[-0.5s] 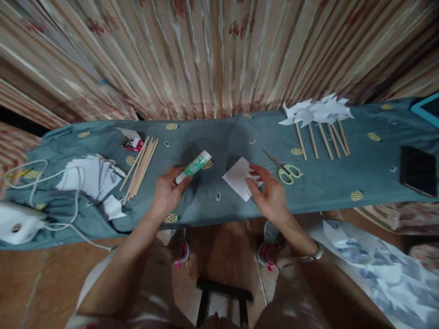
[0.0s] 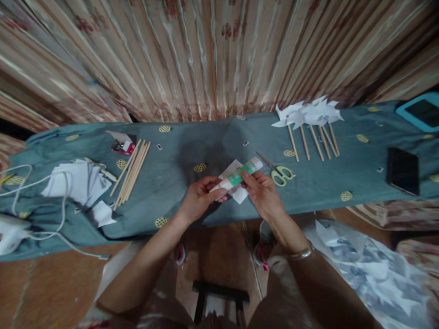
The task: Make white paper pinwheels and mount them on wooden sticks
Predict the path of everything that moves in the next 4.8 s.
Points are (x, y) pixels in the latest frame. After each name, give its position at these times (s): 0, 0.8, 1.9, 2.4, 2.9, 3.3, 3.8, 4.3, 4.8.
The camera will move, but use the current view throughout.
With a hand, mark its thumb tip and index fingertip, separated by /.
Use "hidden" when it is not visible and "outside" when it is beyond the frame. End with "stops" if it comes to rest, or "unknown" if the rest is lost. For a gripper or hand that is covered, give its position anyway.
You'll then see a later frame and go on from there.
green and white glue stick: (237, 176) (265, 164) (253, 169) (252, 168) (251, 166) (249, 167) (252, 171) (255, 171) (255, 168)
white glue stick cap: (219, 189) hidden (199, 176) stops
left hand: (229, 190)/(224, 186) (223, 187)/(227, 176) (243, 209)/(245, 188) stops
right hand: (245, 171)/(244, 174) (255, 166)/(257, 168) (238, 177)/(246, 176) (237, 176)/(246, 177) (237, 175)/(245, 177) (235, 178)/(244, 179) (238, 180)/(245, 183) (240, 180)/(249, 184) (240, 178)/(245, 178)

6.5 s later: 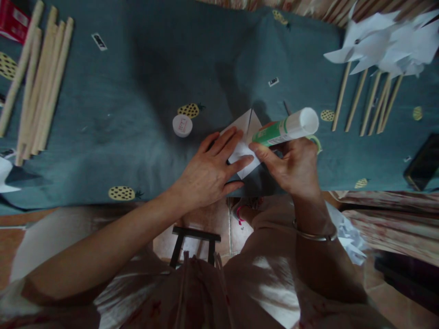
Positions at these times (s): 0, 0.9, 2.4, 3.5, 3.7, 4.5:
green and white glue stick: (280, 132) (273, 129) (304, 137) (289, 144) (279, 146) (171, 109)
white glue stick cap: (182, 125) (182, 125) (217, 138) (243, 148) (243, 148) (140, 121)
left hand: (240, 183)/(252, 159) (245, 184)/(255, 160) (228, 150)/(222, 130) (253, 160)/(245, 135) (253, 164)/(246, 136) (159, 125)/(154, 109)
right hand: (250, 142)/(258, 150) (244, 143)/(252, 142) (319, 127)/(291, 135) (298, 146)/(283, 145) (286, 143)/(269, 144) (236, 151)/(234, 144)

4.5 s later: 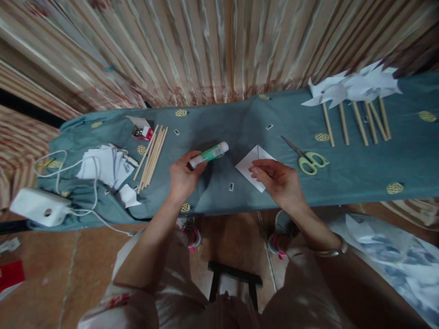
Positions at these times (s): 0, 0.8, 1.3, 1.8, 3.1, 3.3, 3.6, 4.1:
left hand: (205, 162)/(202, 155) (253, 183)/(257, 179) (258, 186)/(260, 184) (258, 185)/(263, 183) (258, 183)/(263, 182) (257, 183)/(261, 182) (257, 184)/(261, 182) (246, 178)/(258, 173)
right hand: (251, 169)/(250, 166) (273, 183)/(266, 172) (264, 183)/(263, 185) (264, 179)/(263, 181) (269, 180)/(255, 176) (266, 180)/(254, 177) (279, 173)/(268, 159) (274, 180)/(266, 171)

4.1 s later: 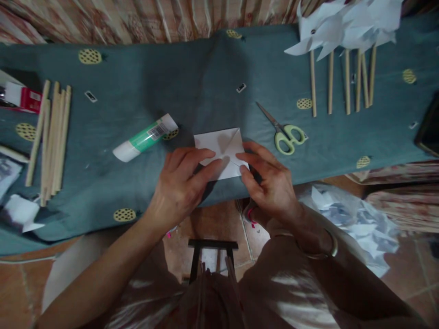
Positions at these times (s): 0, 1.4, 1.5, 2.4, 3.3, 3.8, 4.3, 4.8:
left hand: (207, 172)/(222, 164) (219, 182)/(219, 181) (219, 181)/(219, 182) (220, 188)/(228, 184) (221, 187)/(226, 182) stops
right hand: (244, 169)/(235, 158) (241, 180)/(233, 170) (240, 178)/(232, 175) (225, 170)/(224, 172) (224, 171)/(224, 171) (224, 173)/(224, 174) (225, 171)/(222, 174) (226, 171)/(219, 171)

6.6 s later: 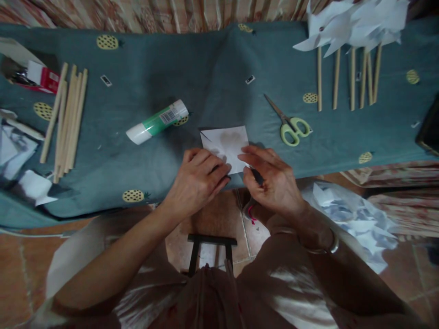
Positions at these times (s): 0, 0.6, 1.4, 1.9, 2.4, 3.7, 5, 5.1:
white paper square with diagonal cuts: (226, 151) (232, 156) stops
left hand: (229, 178)/(230, 170) (225, 178)/(228, 178) (231, 186)/(237, 181) (232, 185)/(237, 179) (231, 184)/(237, 180) (235, 186)/(239, 187) (234, 183)/(239, 180) (234, 183)/(239, 180)
right hand: (246, 170)/(236, 159) (247, 171)/(243, 169) (240, 167)/(237, 170) (239, 168)/(236, 169) (240, 168)/(235, 163) (243, 175)/(242, 175) (239, 167)/(239, 170) (238, 168)/(239, 170)

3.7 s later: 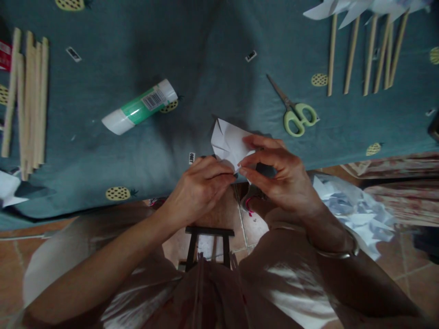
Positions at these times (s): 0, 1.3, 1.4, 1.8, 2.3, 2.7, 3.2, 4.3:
left hand: (231, 182)/(236, 183) (230, 179)/(236, 176) (230, 179)/(236, 176) (230, 178)/(236, 175) (230, 179)/(236, 176) (229, 179)/(234, 177) (226, 175)/(230, 171) (225, 177)/(229, 172)
right hand: (241, 170)/(239, 170) (236, 161)/(236, 164) (236, 162)/(236, 164) (235, 162)/(235, 161) (237, 162)/(229, 153) (235, 168)/(224, 156) (257, 154)/(247, 130) (252, 175)/(237, 158)

